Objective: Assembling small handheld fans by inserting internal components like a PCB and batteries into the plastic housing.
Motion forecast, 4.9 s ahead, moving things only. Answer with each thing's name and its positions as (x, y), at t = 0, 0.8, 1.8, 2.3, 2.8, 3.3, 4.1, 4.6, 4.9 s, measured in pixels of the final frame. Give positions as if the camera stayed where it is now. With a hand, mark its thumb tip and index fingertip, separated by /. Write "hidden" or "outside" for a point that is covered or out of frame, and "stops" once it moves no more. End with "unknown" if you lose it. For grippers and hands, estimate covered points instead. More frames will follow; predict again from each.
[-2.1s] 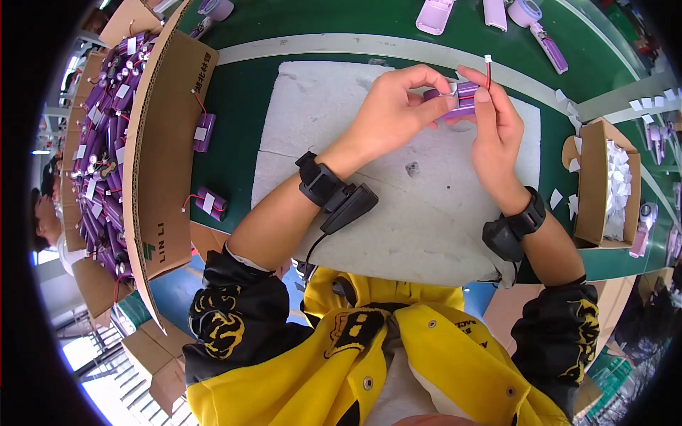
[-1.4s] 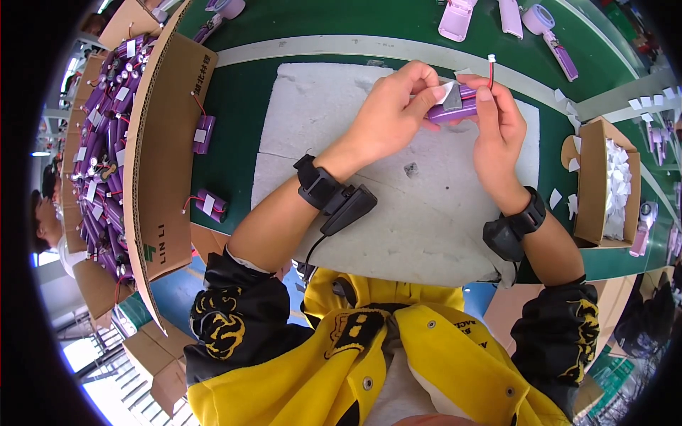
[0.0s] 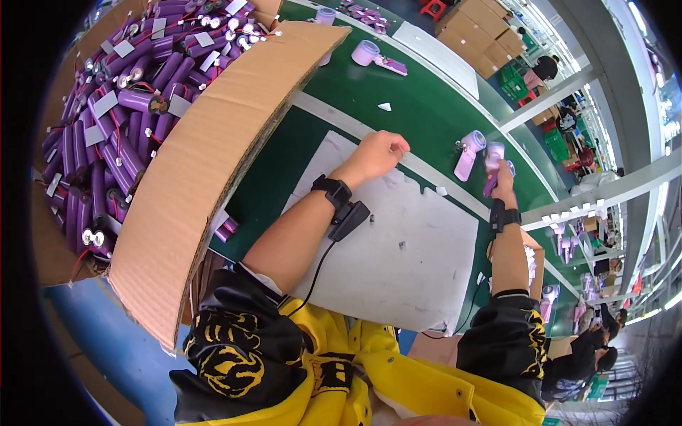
purple battery pack with wire lead: (491, 183) hidden (489, 236) (510, 245) (429, 246) stops
lilac handheld fan housing: (493, 160) (481, 157) (484, 218) (511, 216) (416, 220) (420, 215) (415, 223) (421, 227) (424, 229)
lilac handheld fan housing: (469, 154) (467, 166) (479, 228) (483, 224) stops
small green circuit board: hidden hidden hidden hidden (403, 209) (389, 208) (377, 216) (386, 222) (387, 222)
left hand: (399, 153)/(402, 150) (401, 157)/(403, 155) (398, 158)/(401, 156) (403, 161)/(402, 159) (407, 225)/(405, 209) (390, 225)/(392, 216) (380, 232)/(384, 224) (384, 234)/(394, 229) (382, 232)/(395, 226)
right hand: (492, 156)/(485, 163) (460, 163)/(478, 163) (481, 239)/(491, 234) (499, 234)/(505, 226) (415, 246)/(409, 238) (412, 240)/(420, 228) (429, 221)/(424, 217) (423, 232)/(423, 227) (427, 226)/(423, 224)

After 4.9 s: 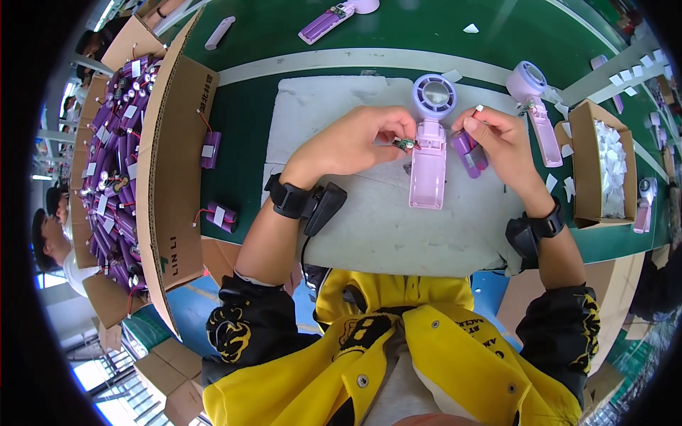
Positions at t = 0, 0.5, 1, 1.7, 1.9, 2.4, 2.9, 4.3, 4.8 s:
purple battery pack with wire lead: (469, 152) (454, 165) (455, 171) (456, 169) (456, 168) (457, 166) (457, 165) (456, 167) (460, 164)
small green circuit board: (403, 143) (411, 148) (413, 151) (418, 148) (418, 152) (409, 157) (410, 141) (422, 136) (432, 138)
left hand: (401, 156)/(415, 144) (403, 158)/(415, 147) (406, 157)/(423, 150) (419, 167)/(425, 155) (425, 173)/(428, 162) (429, 147)/(424, 155) (409, 161)/(421, 144) (410, 154)/(426, 134) (417, 149)/(434, 126)
right hand: (458, 131)/(455, 130) (432, 163)/(431, 151) (431, 171)/(430, 155) (446, 163)/(437, 152) (448, 163)/(439, 151) (433, 158)/(433, 147) (434, 158)/(433, 153) (433, 160)/(433, 155) (436, 150)/(441, 128)

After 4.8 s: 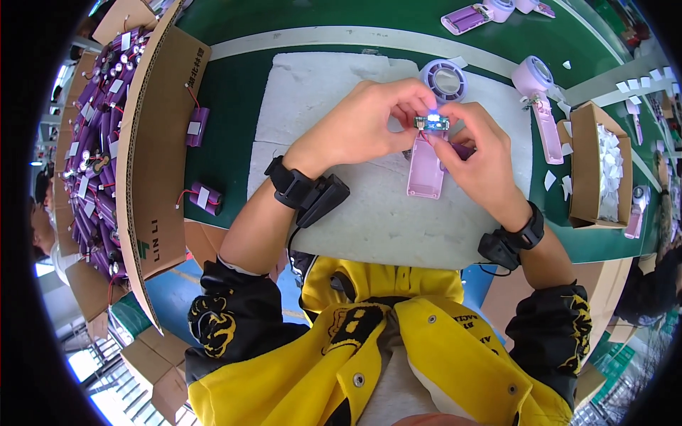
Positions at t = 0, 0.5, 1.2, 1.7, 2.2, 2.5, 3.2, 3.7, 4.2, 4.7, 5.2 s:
purple battery pack with wire lead: (459, 152) (463, 148) (463, 145) (459, 154) (464, 153) (466, 153) (467, 152) (469, 153) (471, 167) (470, 140) (479, 123)
lilac handheld fan housing: (434, 129) (434, 129) (434, 129) (434, 129) (434, 129) (434, 129) (434, 129) (434, 129) (427, 122) (416, 105) (417, 107)
small green circuit board: (432, 124) (435, 123) (439, 128) (436, 127) (436, 130) (438, 131) (441, 131) (444, 134) (430, 121) (419, 103) (420, 107)
left hand: (415, 134)/(435, 111) (412, 133)/(429, 116) (419, 138)/(429, 123) (416, 140)/(433, 120) (419, 142)/(433, 124) (420, 142)/(430, 125) (423, 134)/(437, 122) (426, 130)/(442, 127) (420, 131)/(441, 118) (413, 117)/(430, 97) (421, 121)/(428, 100)
right hand: (435, 136)/(442, 114) (432, 134)/(444, 113) (435, 139)/(439, 112) (443, 133)/(445, 121) (447, 137)/(447, 124) (449, 138)/(448, 124) (448, 138)/(449, 124) (444, 145)/(452, 122) (453, 167)/(449, 145) (479, 158)/(447, 107) (509, 128)/(452, 97)

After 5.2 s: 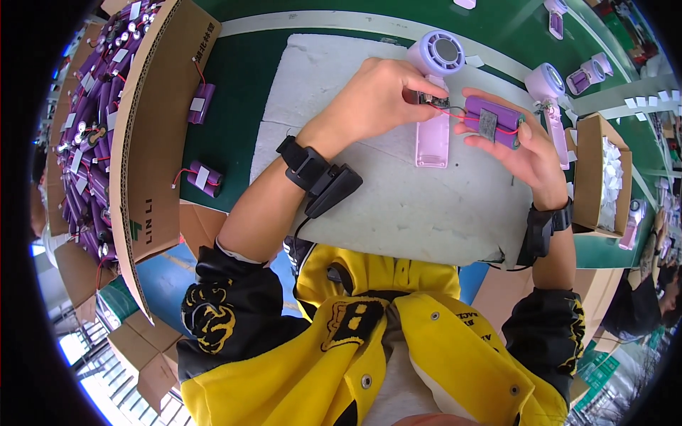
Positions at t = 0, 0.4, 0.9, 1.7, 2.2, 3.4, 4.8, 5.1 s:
purple battery pack with wire lead: (492, 121) (488, 127) (447, 148) (440, 138) (439, 136) (439, 134) (448, 159) (444, 161)
lilac handheld fan housing: (436, 98) (436, 98) (434, 97) (435, 99) (435, 98) (435, 99) (450, 117) (448, 116)
small green circuit board: (433, 100) (433, 100) (435, 100) (439, 104) (439, 103) (439, 100) (440, 122) (440, 120)
left hand: (432, 114)/(441, 94) (431, 114)/(442, 94) (428, 109)/(438, 93) (425, 105)/(440, 95) (423, 103)/(440, 94) (426, 104)/(437, 91) (436, 145)/(450, 114) (437, 145)/(450, 116)
right hand: (525, 128)/(464, 93) (507, 156)/(466, 102) (446, 182)/(445, 111) (441, 170)/(437, 123) (443, 167)/(447, 140) (439, 164)/(445, 136) (444, 127)/(453, 120) (449, 128)/(454, 121)

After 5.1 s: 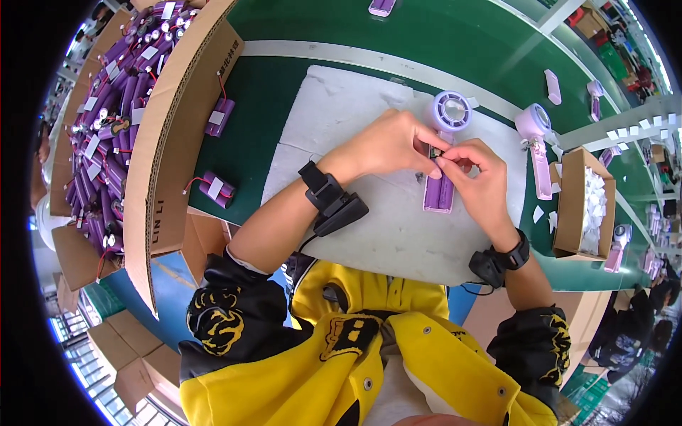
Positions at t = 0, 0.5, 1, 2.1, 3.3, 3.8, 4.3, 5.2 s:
purple battery pack with wire lead: (439, 190) (434, 190) (466, 45) stops
lilac handheld fan housing: (444, 151) (439, 153) (467, 35) stops
lilac handheld fan housing: (537, 149) (537, 149) hidden (460, 149) (454, 161) (441, 151) stops
purple battery pack with wire lead: (216, 189) (216, 189) (216, 189) (216, 189) (501, 129) (475, 165) (450, 176) (453, 177)
small green circuit board: (524, 144) (524, 144) hidden hidden (458, 155) (416, 159) (411, 161) (417, 154)
left hand: (432, 176)/(445, 150) (434, 175)/(449, 151) (424, 130)/(433, 104) (465, 166)/(469, 152) (448, 177)/(451, 160) (410, 175)/(423, 159) (405, 169)/(422, 161) (412, 167)/(429, 158)
right hand: (443, 161)/(448, 155) (438, 205)/(445, 167) (505, 116)/(521, 88) (372, 200)/(347, 155) (481, 126)/(485, 112) (444, 166)/(452, 153) (424, 179)/(428, 165) (441, 173)/(431, 164)

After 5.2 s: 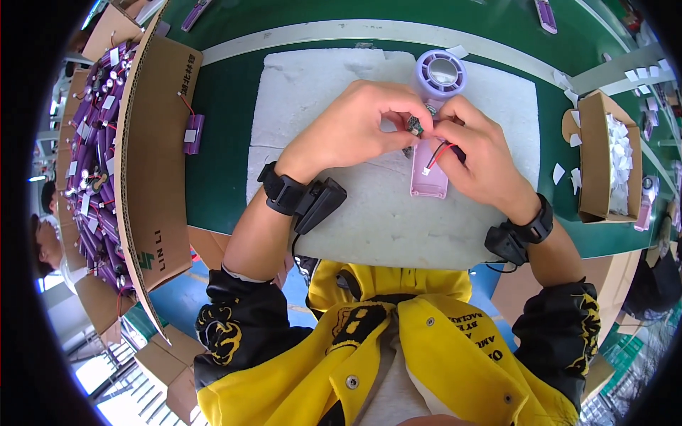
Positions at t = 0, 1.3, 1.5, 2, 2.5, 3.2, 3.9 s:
purple battery pack with wire lead: (456, 153) (453, 157) (456, 159) (459, 165) (455, 169) (454, 162) (457, 162)
small green circuit board: (415, 127) (408, 147) (410, 147) (410, 130) (415, 125) (422, 120) (433, 122)
left hand: (411, 142)/(429, 130) (429, 134)/(413, 138) (428, 136)/(422, 137) (407, 152)/(422, 129) (406, 152)/(421, 125) (413, 140)/(433, 115) (416, 137)/(438, 112)
right hand: (446, 143)/(434, 135) (430, 146)/(434, 146) (435, 140)/(437, 140) (436, 146)/(436, 145) (431, 157)/(431, 153) (429, 150)/(430, 144) (433, 137)/(441, 110)

